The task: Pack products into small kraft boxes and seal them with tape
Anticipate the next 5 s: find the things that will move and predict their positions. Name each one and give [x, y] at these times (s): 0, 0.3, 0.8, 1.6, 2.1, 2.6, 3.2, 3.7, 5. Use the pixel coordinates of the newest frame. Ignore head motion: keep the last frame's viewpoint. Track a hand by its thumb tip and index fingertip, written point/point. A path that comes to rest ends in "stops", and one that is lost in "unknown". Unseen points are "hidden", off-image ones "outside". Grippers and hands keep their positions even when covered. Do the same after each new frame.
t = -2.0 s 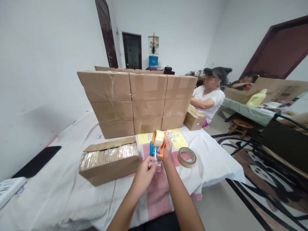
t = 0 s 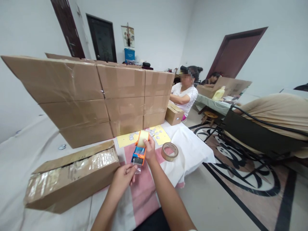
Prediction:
left hand: [140, 165]/[138, 172] [140, 163]/[138, 169] [140, 162]/[139, 170] [140, 163]/[138, 171] [140, 164]/[138, 170] [139, 164]/[139, 168] [141, 163]/[139, 170] [142, 163]/[139, 170] [143, 161]/[141, 166]
right hand: [144, 139]/[142, 138] [146, 137]/[143, 135] [147, 136]/[142, 135] [147, 135]/[142, 138] [146, 136]/[143, 137] [147, 136]/[143, 137] [147, 135]/[144, 137] stops

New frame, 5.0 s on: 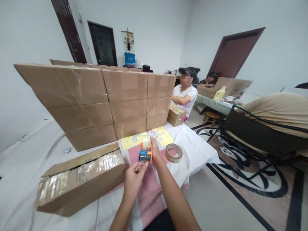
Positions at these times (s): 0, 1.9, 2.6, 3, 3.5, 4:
small kraft box: [83, 179] [83, 179] [83, 179] [83, 179] [87, 181] [90, 177]
strip of clear tape: hidden [144, 168] [131, 173] [112, 186] [86, 166] [85, 162]
left hand: [148, 162]/[146, 168] [146, 163]/[149, 168] [134, 174]/[139, 163] [114, 190]/[120, 174] [87, 183]/[80, 162] [92, 186]/[96, 169]

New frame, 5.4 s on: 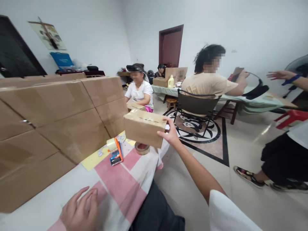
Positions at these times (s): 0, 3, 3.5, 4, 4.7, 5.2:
white product pouch: hidden outside [118, 130] [77, 205] hidden hidden
right hand: [157, 132]/[162, 120] [22, 186]/[24, 188] [134, 134]/[135, 132] [102, 183]/[95, 182] [118, 163]/[111, 154] [116, 161]/[107, 166]

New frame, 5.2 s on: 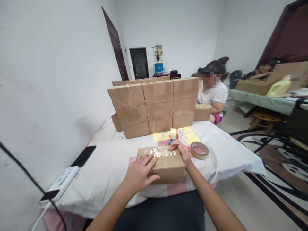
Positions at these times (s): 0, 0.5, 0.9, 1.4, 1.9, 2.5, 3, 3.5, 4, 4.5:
orange and blue tape dispenser: [174, 136] [172, 138] [175, 148] [179, 154] [181, 152] [180, 154] [183, 156] [188, 157] [181, 160] [182, 160]
small kraft box: [162, 164] [143, 149] [140, 153] stops
left hand: [157, 175]/[158, 158] [140, 156]/[139, 145] [159, 154]/[157, 139] [176, 163]/[176, 160] [177, 165]/[179, 172] [177, 169]/[178, 180] [178, 172]/[178, 182] [184, 186]/[181, 176] [178, 178]/[180, 185] [177, 178]/[176, 186]
right hand: [178, 145]/[171, 145] [170, 132]/[173, 130] [176, 140]/[173, 136] [187, 145]/[174, 146] [191, 144]/[184, 150] [192, 142]/[187, 143] [196, 143]/[190, 144] [200, 144]/[195, 147] [192, 145]/[188, 149] [194, 149]/[190, 149]

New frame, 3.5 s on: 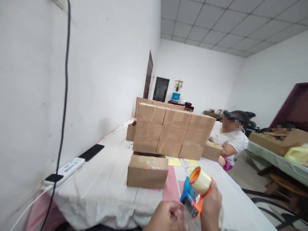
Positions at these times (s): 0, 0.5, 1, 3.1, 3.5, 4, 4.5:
orange and blue tape dispenser: [196, 191] [189, 191] [189, 192] [206, 217] [181, 171] [177, 171] [177, 171]
left hand: [187, 223]/[184, 213] [182, 210]/[181, 222] [180, 212]/[176, 224] [151, 196]/[147, 207] [149, 174]/[149, 178] [147, 168]/[149, 172] [144, 170]/[148, 175]
right hand: [211, 180]/[204, 182] [202, 179]/[196, 183] [204, 183]/[198, 183] [219, 191]/[212, 205] [185, 157]/[184, 163] [165, 165]/[165, 164] [151, 172]/[148, 175]

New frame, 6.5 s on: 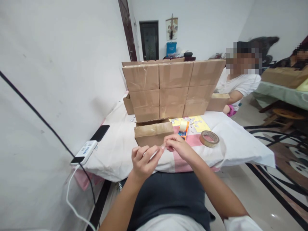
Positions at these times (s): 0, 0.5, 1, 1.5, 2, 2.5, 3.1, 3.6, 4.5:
strip of clear tape: [163, 147] [162, 147] [159, 144] [150, 140] [154, 125] [152, 127] [153, 127] [155, 128] [156, 127]
left hand: [160, 150]/[163, 150] [160, 154]/[164, 155] [154, 150]/[158, 152] [147, 138]/[149, 138] [151, 118]/[152, 120] [152, 121]/[152, 121] [153, 122]/[152, 123] [155, 125]/[156, 127] [154, 124]/[154, 120]
right hand: [166, 145]/[170, 150] [166, 144]/[169, 148] [164, 142]/[166, 145] [156, 143]/[152, 139] [159, 131]/[160, 123] [155, 133]/[154, 124] [155, 131]/[158, 122] [156, 132]/[163, 117] [155, 133]/[163, 119]

